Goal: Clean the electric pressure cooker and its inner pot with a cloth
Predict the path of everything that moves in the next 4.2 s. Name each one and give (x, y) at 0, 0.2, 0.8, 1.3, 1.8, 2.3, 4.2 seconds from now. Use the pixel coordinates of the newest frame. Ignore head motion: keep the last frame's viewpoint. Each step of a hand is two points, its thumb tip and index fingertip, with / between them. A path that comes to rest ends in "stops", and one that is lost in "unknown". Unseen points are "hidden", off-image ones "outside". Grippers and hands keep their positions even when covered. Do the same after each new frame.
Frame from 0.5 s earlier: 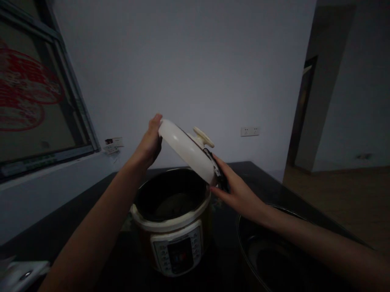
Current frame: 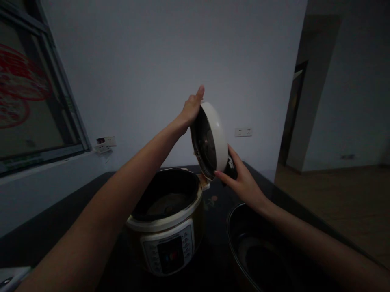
white and brown hinged cooker lid: (210, 140) (217, 140) (227, 143) (232, 147) (233, 145) stops
black cloth with white trim: (230, 169) (234, 171) (242, 173) (246, 176) (250, 187) (231, 290) outside
right hand: (216, 171)/(223, 142) (221, 169)/(231, 142) (239, 167)/(244, 146) (248, 170)/(249, 152) (256, 186)/(255, 165) (243, 275)/(238, 238) outside/(362, 269)

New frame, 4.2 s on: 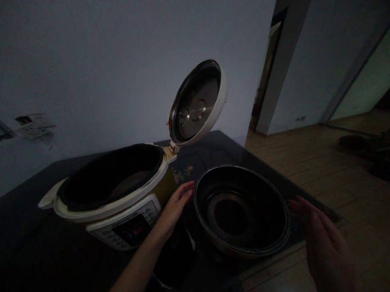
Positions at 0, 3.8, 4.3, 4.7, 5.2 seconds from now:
dark metal inner pot: (241, 211) (80, 160) (95, 166) (99, 168) (107, 170)
left hand: (193, 189)/(195, 182) outside/(20, 133) unknown
right hand: (309, 215)/(296, 201) (126, 124)/(141, 112) (131, 138)/(142, 128) (132, 141)/(137, 144) (134, 149)/(141, 156)

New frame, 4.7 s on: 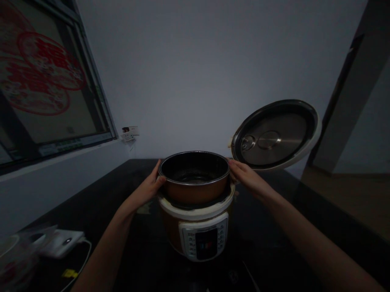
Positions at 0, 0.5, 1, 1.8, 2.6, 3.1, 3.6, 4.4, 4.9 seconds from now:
white and brown hinged cooker lid: (276, 135) (276, 135) (276, 135) (276, 135) hidden hidden (240, 131) (198, 174) (195, 178)
left hand: (166, 175)/(163, 159) (169, 180)/(167, 166) (169, 187)/(168, 170) (169, 190)/(168, 171) (154, 167)/(158, 166) (153, 166)/(159, 167) (154, 167)/(161, 166) (150, 165)/(158, 161) (155, 166)/(161, 162)
right hand: (227, 161)/(218, 162) (220, 167)/(218, 173) (220, 169)/(218, 175) (223, 177)/(224, 181) unknown

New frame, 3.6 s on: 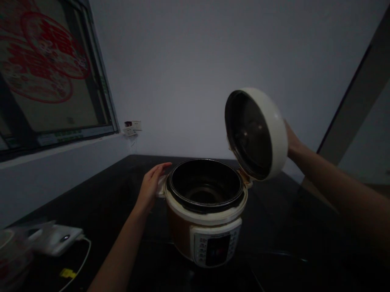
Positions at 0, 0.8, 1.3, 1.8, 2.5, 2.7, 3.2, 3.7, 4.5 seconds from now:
white and brown hinged cooker lid: (256, 134) (209, 175) (206, 180) (206, 181) stops
left hand: (164, 165)/(170, 165) (159, 163)/(167, 159) (164, 164)/(170, 161) (171, 169)/(174, 165) (170, 167)/(172, 162) (190, 157)/(192, 148) (214, 168)/(211, 161) (216, 167)/(209, 160) (217, 164)/(204, 157)
right hand: (257, 121)/(252, 118) (197, 152)/(194, 148) (192, 158)/(191, 156) (191, 160)/(191, 158) (247, 150)/(238, 145) (253, 174)/(246, 164) (252, 191)/(238, 170) (251, 188)/(236, 173) (250, 187)/(237, 173)

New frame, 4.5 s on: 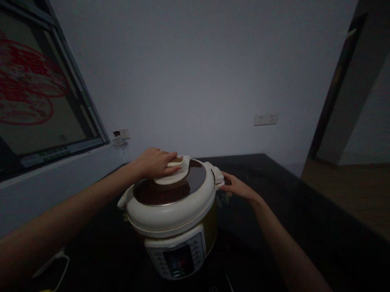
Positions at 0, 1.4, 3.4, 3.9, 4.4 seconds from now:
white and brown hinged cooker lid: (171, 189) (171, 187) (175, 186) (187, 180) (191, 181)
left hand: (180, 168)/(172, 161) (183, 165)/(170, 162) (138, 189)/(129, 203) (151, 182)/(152, 187) (160, 182)/(159, 188)
right hand: (218, 189)/(210, 173) (217, 189)/(209, 175) (228, 165)/(231, 174) (245, 156)/(246, 177) (246, 160)/(247, 180)

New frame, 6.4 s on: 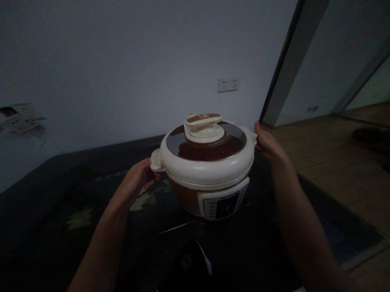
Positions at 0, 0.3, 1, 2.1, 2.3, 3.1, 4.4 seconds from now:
black cloth with white trim: (186, 266) (186, 266) (190, 268) (249, 236) (245, 235) (236, 249) (242, 243)
left hand: (157, 164)/(163, 166) (141, 175)/(143, 178) (167, 281)/(170, 276) (229, 234)/(234, 229) (226, 232)/(230, 228) (203, 249)/(205, 251) (178, 263)/(167, 280)
right hand: (253, 119)/(254, 139) (285, 134)/(280, 149) (203, 250)/(203, 243) (260, 223)/(261, 220) (257, 225)/(258, 224) (243, 241)/(241, 247) outside

